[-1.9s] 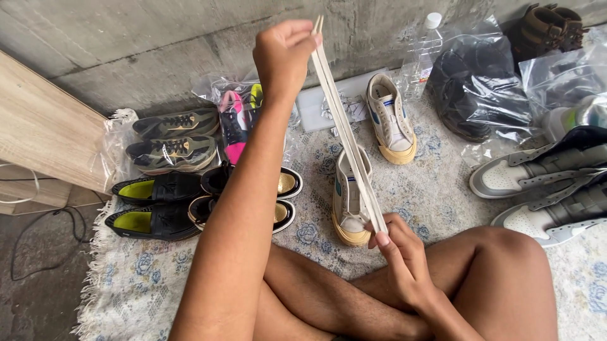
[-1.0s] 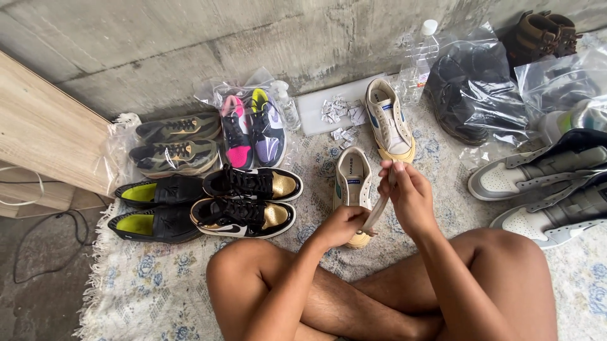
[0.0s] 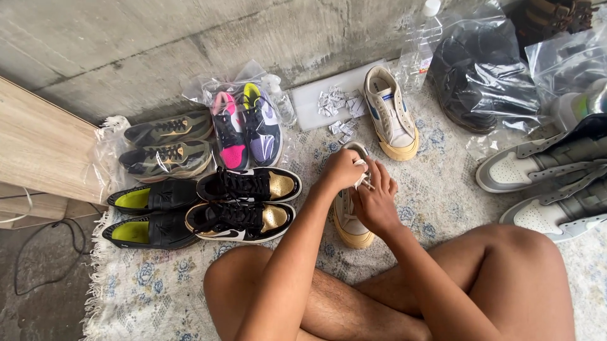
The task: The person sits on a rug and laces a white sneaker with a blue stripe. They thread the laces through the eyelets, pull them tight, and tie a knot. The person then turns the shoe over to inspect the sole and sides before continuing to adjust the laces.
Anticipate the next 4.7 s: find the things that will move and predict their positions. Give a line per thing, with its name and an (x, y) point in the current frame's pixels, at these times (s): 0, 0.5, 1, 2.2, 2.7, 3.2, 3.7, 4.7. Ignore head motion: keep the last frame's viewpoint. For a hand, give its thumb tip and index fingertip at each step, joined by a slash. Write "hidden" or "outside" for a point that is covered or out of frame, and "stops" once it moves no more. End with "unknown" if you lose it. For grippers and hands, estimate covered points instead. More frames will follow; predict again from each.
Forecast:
white sneaker with blue stripe: (353, 199) (352, 192) (346, 192) (367, 198) stops
off-white shoelace: (361, 174) (345, 165) (347, 165) (366, 174) stops
left hand: (365, 167)/(362, 169) (339, 175)/(341, 158) (351, 171)/(351, 168) (349, 203)/(332, 190) (350, 205)/(340, 201) (348, 205)/(339, 200) (346, 206)/(339, 199) (344, 221)/(345, 207)
right hand: (352, 190)/(362, 196) (349, 182)/(357, 179) (352, 178)/(360, 171) (368, 203)/(377, 190) (358, 215)/(363, 209) (351, 217)/(356, 214) (350, 216)/(351, 216) (350, 217)/(352, 220)

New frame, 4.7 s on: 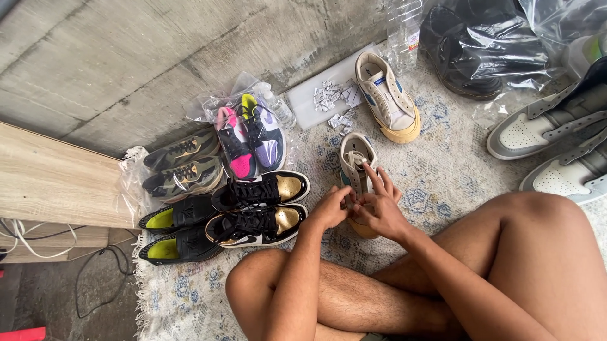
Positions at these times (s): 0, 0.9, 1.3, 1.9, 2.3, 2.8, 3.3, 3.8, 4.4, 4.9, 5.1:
white sneaker with blue stripe: (358, 186) (359, 186) (358, 185) (360, 187) (361, 187) (360, 188) (359, 188) (359, 189) (349, 194) (352, 190) (351, 188)
off-white shoelace: (357, 161) (357, 161) (357, 161) (357, 161) (357, 161) (357, 161) (357, 161) (348, 172) (336, 192) (311, 214) (302, 221)
left hand: (352, 212)/(351, 199) (354, 212)/(352, 201) (354, 211)/(352, 201) (358, 191)/(337, 178) (354, 194)/(344, 194) (335, 195)/(336, 194) (341, 196)/(331, 174) (338, 194)/(328, 168) (333, 208)/(334, 158) (340, 224)/(350, 204) (348, 213)/(351, 198)
right hand: (355, 208)/(359, 211) (353, 204)/(365, 208) (351, 208)/(364, 213) (365, 194)/(379, 170) (370, 190)/(381, 168) (384, 189)/(376, 171) (388, 188)/(362, 164) (369, 188)/(358, 152) (363, 196)/(352, 182) (359, 242)/(350, 242) (355, 247)/(353, 242)

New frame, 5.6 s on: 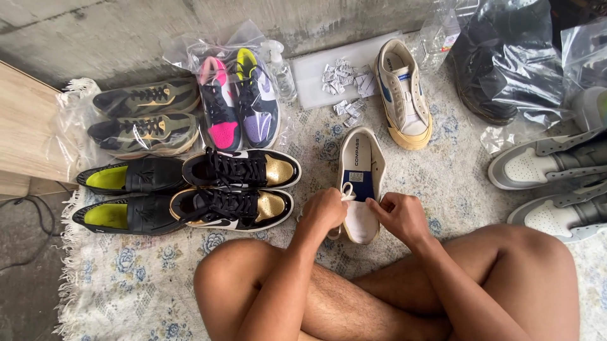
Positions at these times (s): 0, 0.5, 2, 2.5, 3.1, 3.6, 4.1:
off-white shoelace: (345, 194) (340, 244) (370, 260) stops
left hand: (347, 207)/(337, 209) (339, 257)/(329, 262) (342, 221)/(330, 224) (343, 188)/(336, 190) (365, 216)/(336, 193) (350, 222)/(329, 197) (344, 230)/(322, 173)
right hand: (370, 200)/(387, 216) (374, 202)/(387, 217) (377, 226)/(381, 237) (378, 192)/(387, 181) (373, 189)/(379, 153) (351, 216)/(349, 186) (344, 202)/(362, 153)

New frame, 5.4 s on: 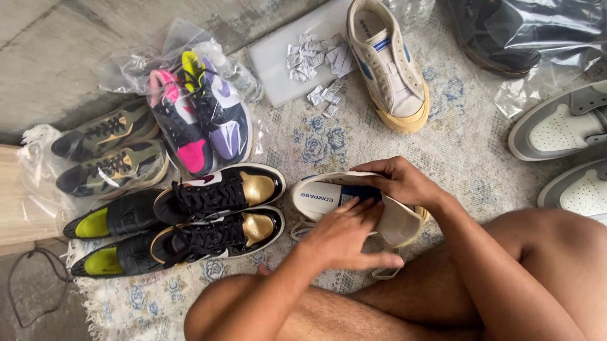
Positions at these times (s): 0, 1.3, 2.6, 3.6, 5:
white sneaker with blue stripe: (358, 201) (369, 202) (371, 202) (369, 195) (357, 214)
left hand: (399, 253)/(379, 210) (398, 248)/(391, 208) (390, 237)/(371, 225) (334, 208)/(346, 184) (320, 181)/(324, 182)
right hand: (368, 181)/(353, 173) (397, 162)/(396, 157) (392, 166)/(392, 158) (414, 194)/(417, 188) (351, 220)/(353, 180)

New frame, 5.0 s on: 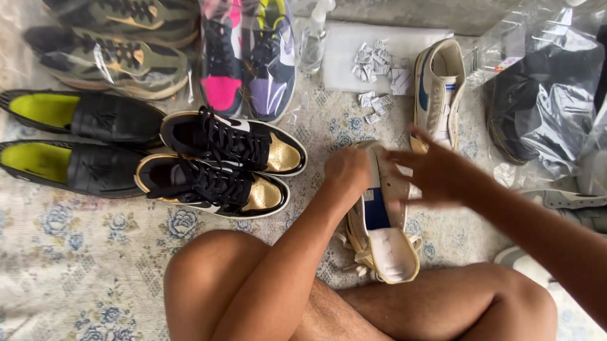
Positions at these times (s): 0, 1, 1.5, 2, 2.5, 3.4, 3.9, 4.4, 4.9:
white sneaker with blue stripe: (379, 212) (383, 205) (383, 200) (410, 204) (421, 214) (453, 193) (468, 191) (465, 193) (449, 196)
off-white shoelace: (358, 258) (358, 258) (358, 258) (374, 244) (386, 241) (397, 241) (410, 244) (408, 242) (392, 239)
left hand: (356, 167)/(354, 169) (364, 182)/(350, 169) (366, 186)/(351, 164) (395, 181)/(388, 164) (415, 202)/(390, 173) (360, 122)/(399, 137) (407, 134)/(427, 126) (397, 122)/(421, 141) (441, 177)/(454, 147)
right hand: (391, 216)/(397, 179) (392, 216)/(403, 184) (438, 168)/(439, 145) (453, 170)/(410, 176) (431, 170)/(406, 188) (465, 205)/(463, 151) (433, 213)/(456, 152) (436, 217)/(464, 147) (444, 182)/(466, 145)

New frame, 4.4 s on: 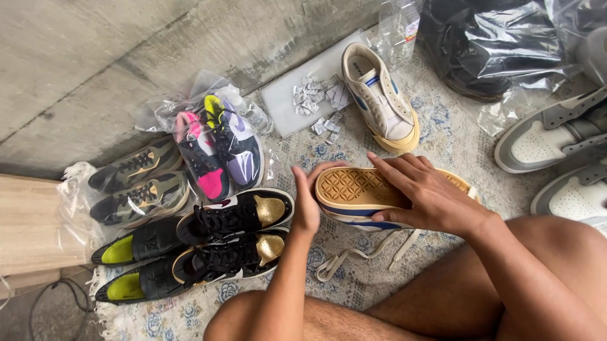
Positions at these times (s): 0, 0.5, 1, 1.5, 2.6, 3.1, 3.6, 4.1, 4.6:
white sneaker with blue stripe: (389, 193) (391, 198) (393, 200) (384, 192) (381, 220) (314, 179) (289, 171) (276, 167) (311, 174)
off-white shoelace: (363, 254) (355, 256) (352, 255) (401, 250) (373, 284) (339, 259) (337, 257) (336, 256) (329, 261)
left hand: (294, 167)/(343, 164) (358, 189)/(360, 160) (321, 173)/(313, 151) (396, 196)/(366, 151) (368, 191)/(369, 174) (300, 164)/(290, 156) (284, 164)/(254, 157) (270, 162)/(236, 159) (319, 162)/(275, 166)
right hand: (373, 224)/(369, 156) (375, 189)/(390, 148) (381, 189)/(393, 164) (378, 175)/(400, 154) (360, 186)/(359, 144) (354, 230)/(355, 184) (352, 238)/(349, 198) (341, 233)/(349, 186) (350, 212)/(362, 158)

